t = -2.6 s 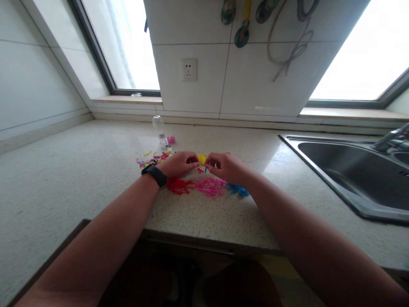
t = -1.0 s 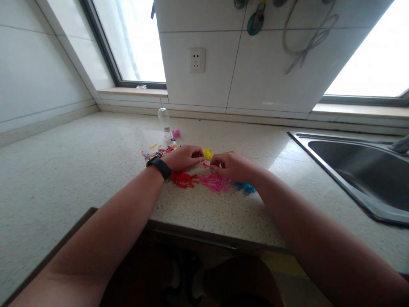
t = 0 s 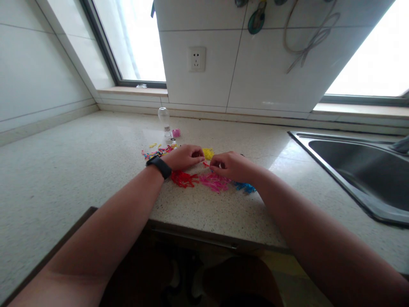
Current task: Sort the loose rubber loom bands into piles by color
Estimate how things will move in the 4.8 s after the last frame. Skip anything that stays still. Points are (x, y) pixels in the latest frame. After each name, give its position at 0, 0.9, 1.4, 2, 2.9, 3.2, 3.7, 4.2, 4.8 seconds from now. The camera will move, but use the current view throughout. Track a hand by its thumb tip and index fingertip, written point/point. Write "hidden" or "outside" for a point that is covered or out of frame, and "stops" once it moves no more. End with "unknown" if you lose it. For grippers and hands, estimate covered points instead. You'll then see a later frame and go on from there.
black loom band: hidden hidden hidden hidden hidden hidden (206, 153) (209, 150) (233, 155)
left hand: (204, 160)/(202, 161) (204, 160)/(202, 161) (204, 160)/(202, 162) (204, 161)/(202, 162) (203, 160)/(201, 161) (203, 159)/(201, 161) (210, 157)/(206, 160) (208, 152)/(205, 155) (194, 146)/(192, 150)
right hand: (212, 168)/(212, 170) (212, 169)/(212, 171) (212, 169)/(212, 171) (213, 170)/(212, 171) (214, 167)/(214, 168) (214, 164)/(213, 164) (208, 161)/(207, 156) (213, 154)/(213, 154) (235, 157)/(237, 158)

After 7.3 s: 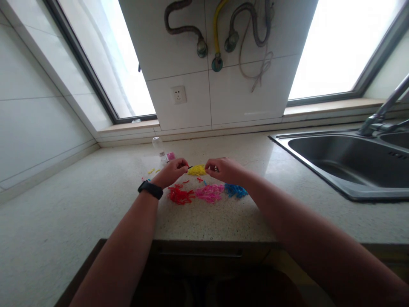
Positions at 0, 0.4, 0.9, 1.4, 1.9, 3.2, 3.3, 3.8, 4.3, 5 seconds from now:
black loom band: (190, 167) (196, 173) (198, 174) (198, 173) (198, 173) (199, 180) (199, 180) (199, 181) (198, 189) (198, 189)
left hand: (188, 168)/(188, 169) (198, 172)/(196, 174) (197, 172)/(196, 173) (196, 171)/(195, 172) (196, 170)/(195, 171) (195, 170)/(194, 172) (195, 170)/(194, 172) (196, 173)/(195, 175) (196, 174)/(195, 176) (195, 177)/(195, 178)
right hand: (207, 172)/(206, 171) (199, 175)/(198, 170) (201, 175)/(200, 175) (202, 174)/(201, 174) (202, 175)/(201, 174) (201, 178)/(201, 178) (201, 179)/(201, 179) (203, 183)/(201, 183) (204, 190)/(203, 190) (203, 191)/(204, 192)

